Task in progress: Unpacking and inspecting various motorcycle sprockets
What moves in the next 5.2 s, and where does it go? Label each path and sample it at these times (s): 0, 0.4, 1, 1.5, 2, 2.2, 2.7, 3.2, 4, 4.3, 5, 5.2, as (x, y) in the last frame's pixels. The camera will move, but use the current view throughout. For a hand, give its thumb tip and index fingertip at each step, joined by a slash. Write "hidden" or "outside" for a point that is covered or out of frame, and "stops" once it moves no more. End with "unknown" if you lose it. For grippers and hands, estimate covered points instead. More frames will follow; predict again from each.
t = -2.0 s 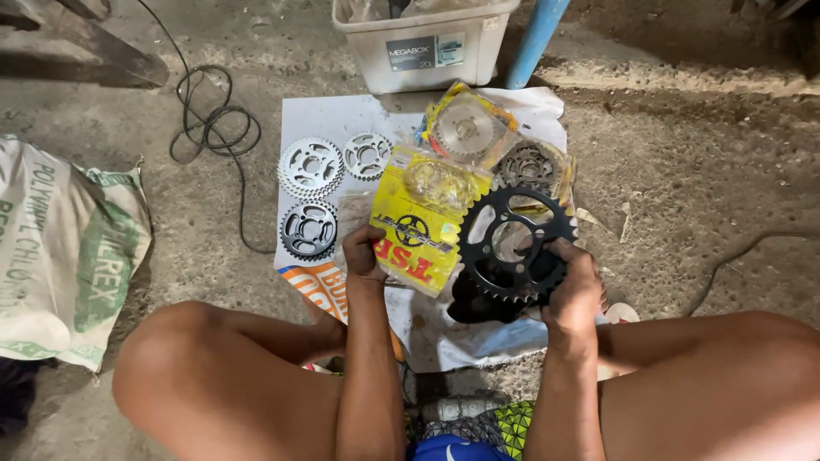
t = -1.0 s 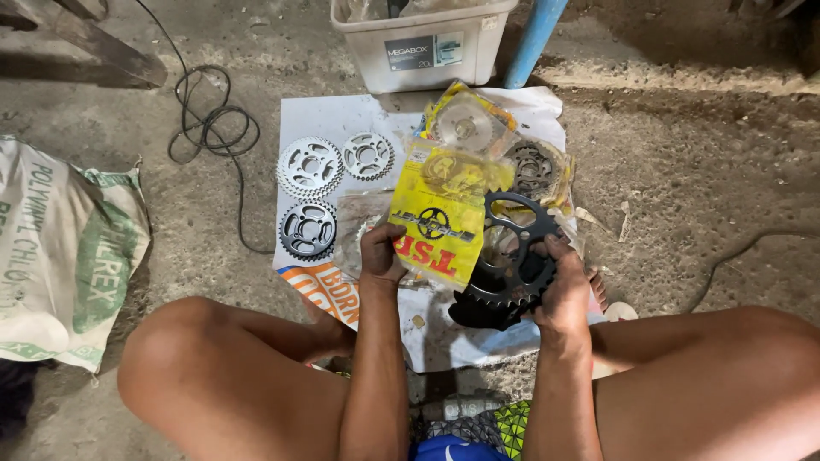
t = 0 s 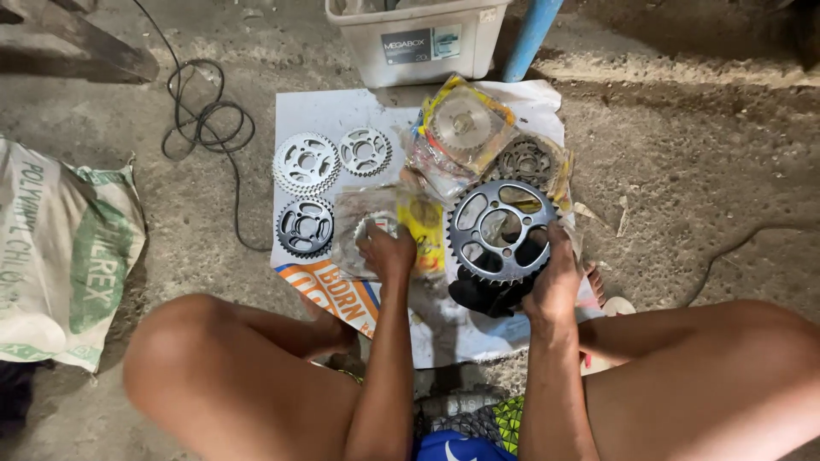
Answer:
black sprocket: (501, 230) (493, 148) (472, 156) (472, 164) (497, 123) (483, 119) (477, 134) (466, 130) (466, 125) (470, 121) (486, 133) (479, 152)
yellow TSR plastic packet: (420, 230) (441, 221) stops
black cloth rag: (491, 289) (501, 239) (540, 156) (578, 220) (527, 196) (509, 237) (495, 232) (511, 256) (525, 227) (516, 243) (519, 253) (505, 251)
left hand: (402, 225)/(374, 221) (432, 110)/(456, 119) (439, 76)/(464, 92) (442, 115)/(454, 148) (478, 184)/(486, 182) (488, 196)/(499, 158) (502, 221)/(519, 187) (483, 223)/(511, 178) (491, 216)/(512, 173) (486, 216)/(502, 176) (479, 221)/(482, 145) (488, 206)/(465, 97)
right hand: (559, 217)/(537, 228) (582, 170)/(583, 169) (518, 133)/(525, 63) (529, 146)/(520, 122) (570, 137)/(551, 113) (528, 181)/(516, 173) (511, 203)/(508, 176) (507, 201)/(512, 178) (526, 186)/(520, 168) (521, 190)/(511, 157) (511, 193)/(479, 198) (516, 197)/(507, 217)

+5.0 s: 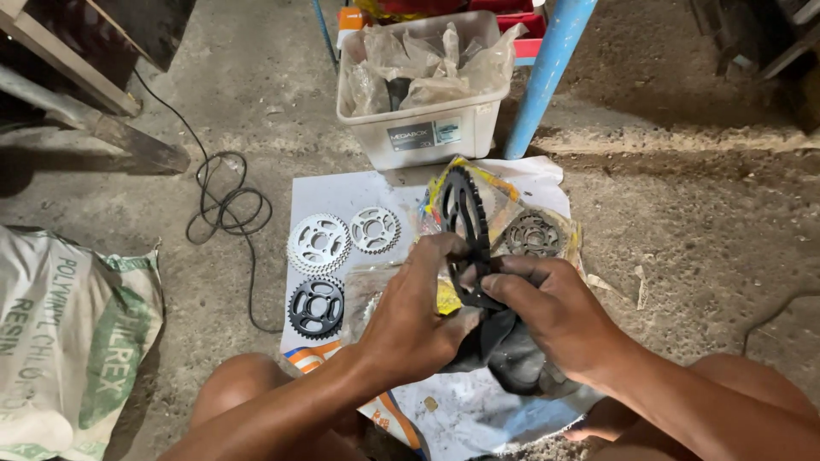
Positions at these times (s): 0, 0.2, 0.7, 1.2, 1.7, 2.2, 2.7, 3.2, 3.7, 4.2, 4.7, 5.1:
black sprocket: (466, 234) (461, 252) (446, 250) (437, 251) (437, 253) (441, 254) (442, 254) (441, 254) (442, 252) stops
black cloth rag: (506, 343) (492, 342) (471, 333) (471, 330) (474, 333) (479, 336) (486, 343) (490, 313) (485, 341) (481, 337) (475, 325) (477, 335)
left hand: (465, 315)/(462, 249) (471, 304)/(444, 208) (447, 253)/(447, 230) (437, 250)/(440, 233) (443, 249)/(429, 231) (447, 248)/(428, 235) (447, 256)/(440, 229) (443, 251)/(440, 231) (454, 256)/(444, 236) (455, 257)/(446, 236) (456, 263)/(439, 234) (458, 268)/(436, 225)
right hand: (494, 287)/(466, 289) (499, 289)/(492, 309) (485, 301)/(464, 310) (494, 279)/(482, 263) (482, 287)/(486, 276) (484, 292)/(480, 270) (491, 296)/(485, 272) (506, 277)/(487, 250) (490, 293)/(475, 261) (497, 294)/(493, 280) (494, 295)/(497, 278) (496, 301)/(476, 278)

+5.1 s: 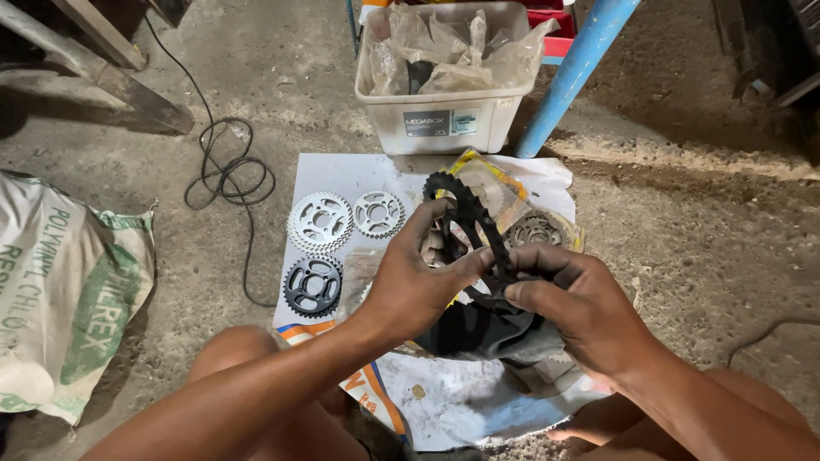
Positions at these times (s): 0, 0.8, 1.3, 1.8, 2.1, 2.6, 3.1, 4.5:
black sprocket: (468, 237) (464, 236) (472, 243) (476, 245) (478, 248) (478, 252) (475, 253) (481, 257)
black cloth rag: (493, 329) (500, 313) (495, 335) (504, 332) (524, 308) (508, 335) (503, 332) (526, 361)
left hand: (484, 259)/(463, 214) (480, 249)/(458, 208) (482, 272)/(472, 222) (491, 265)/(477, 218) (492, 267)/(471, 221) (493, 271)/(472, 221) (485, 275)/(467, 224) (490, 282)/(486, 229)
right hand: (517, 297)/(497, 272) (530, 275)/(518, 253) (513, 289)/(494, 262) (529, 282)/(508, 253) (547, 261)/(545, 244) (518, 288)/(522, 272) (511, 289)/(527, 281) (536, 303)/(514, 274)

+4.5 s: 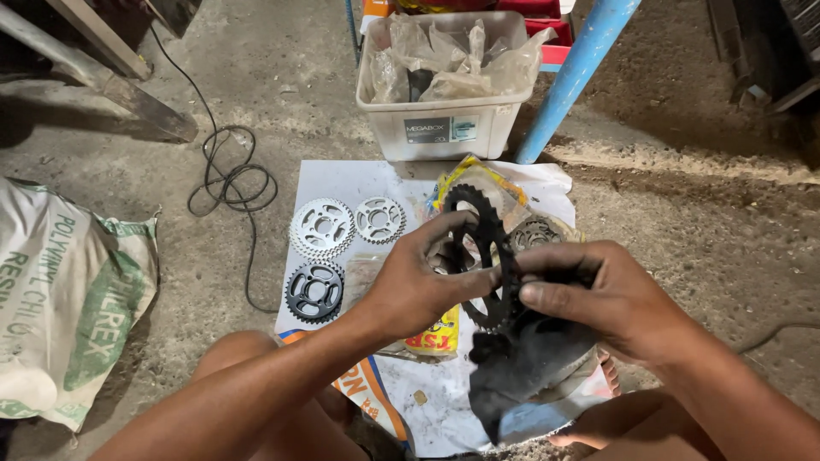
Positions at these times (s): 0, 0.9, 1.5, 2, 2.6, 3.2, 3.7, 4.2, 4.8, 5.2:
black cloth rag: (525, 360) (511, 360) (510, 340) (525, 346) (520, 348) (506, 357) (520, 350) (552, 298) (529, 354) (520, 350)
left hand: (488, 282)/(484, 230) (492, 285)/(487, 246) (482, 298)/(486, 239) (488, 293)/(478, 228) (486, 294)/(487, 242) (490, 299)/(493, 247) (484, 299)/(482, 234) (489, 300)/(476, 234) (482, 303)/(486, 241) (480, 306)/(475, 235)
right hand: (534, 302)/(512, 274) (519, 296)/(498, 283) (524, 303)/(501, 294) (537, 284)/(507, 255) (524, 295)/(514, 272) (523, 302)/(497, 286) (530, 287)/(509, 267) (523, 290)/(522, 268) (525, 300)/(509, 263) (527, 303)/(515, 268)

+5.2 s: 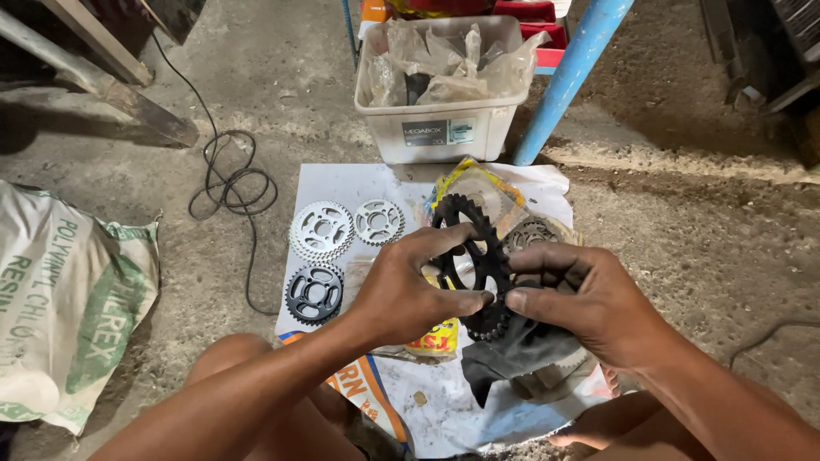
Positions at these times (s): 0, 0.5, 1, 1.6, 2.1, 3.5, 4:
black cloth rag: (515, 350) (518, 345) (529, 316) (529, 324) (508, 354) (502, 329) (506, 324)
left hand: (475, 307)/(470, 236) (475, 307)/(472, 235) (478, 308)/(470, 236) (478, 311)/(472, 240) (470, 303)/(476, 232) (467, 292)/(479, 236) (454, 292)/(471, 235)
right hand: (521, 304)/(510, 269) (533, 286)/(522, 266) (526, 291)/(521, 271) (524, 300)/(524, 283) (514, 300)/(495, 275) (516, 292)/(496, 286) (508, 306)/(502, 289)

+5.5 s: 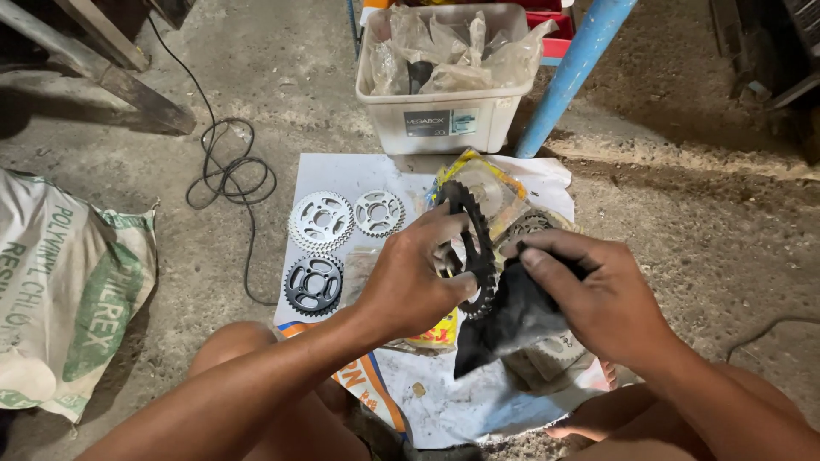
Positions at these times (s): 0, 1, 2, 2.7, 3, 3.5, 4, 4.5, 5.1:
black sprocket: (466, 248) (466, 251) (467, 245) (461, 259) (463, 257) (468, 248) (479, 252) (483, 259) (487, 269)
black cloth rag: (515, 316) (498, 341) (486, 336) (481, 343) (480, 346) (489, 337) (499, 340) (513, 335) (523, 338)
left hand: (463, 282)/(472, 241) (462, 283)/(478, 227) (462, 274)/(447, 181) (462, 301)/(455, 226) (459, 294)/(463, 220) (498, 280)/(474, 206) (499, 285)/(481, 214) (498, 287)/(490, 232) (501, 304)/(491, 228)
right hand: (532, 262)/(512, 250) (506, 283)/(492, 279) (505, 279)/(487, 279) (492, 301)/(481, 283) (493, 305)/(478, 292) (504, 292)/(486, 279) (513, 292)/(495, 283) (523, 296)/(503, 287) (525, 330)/(513, 332)

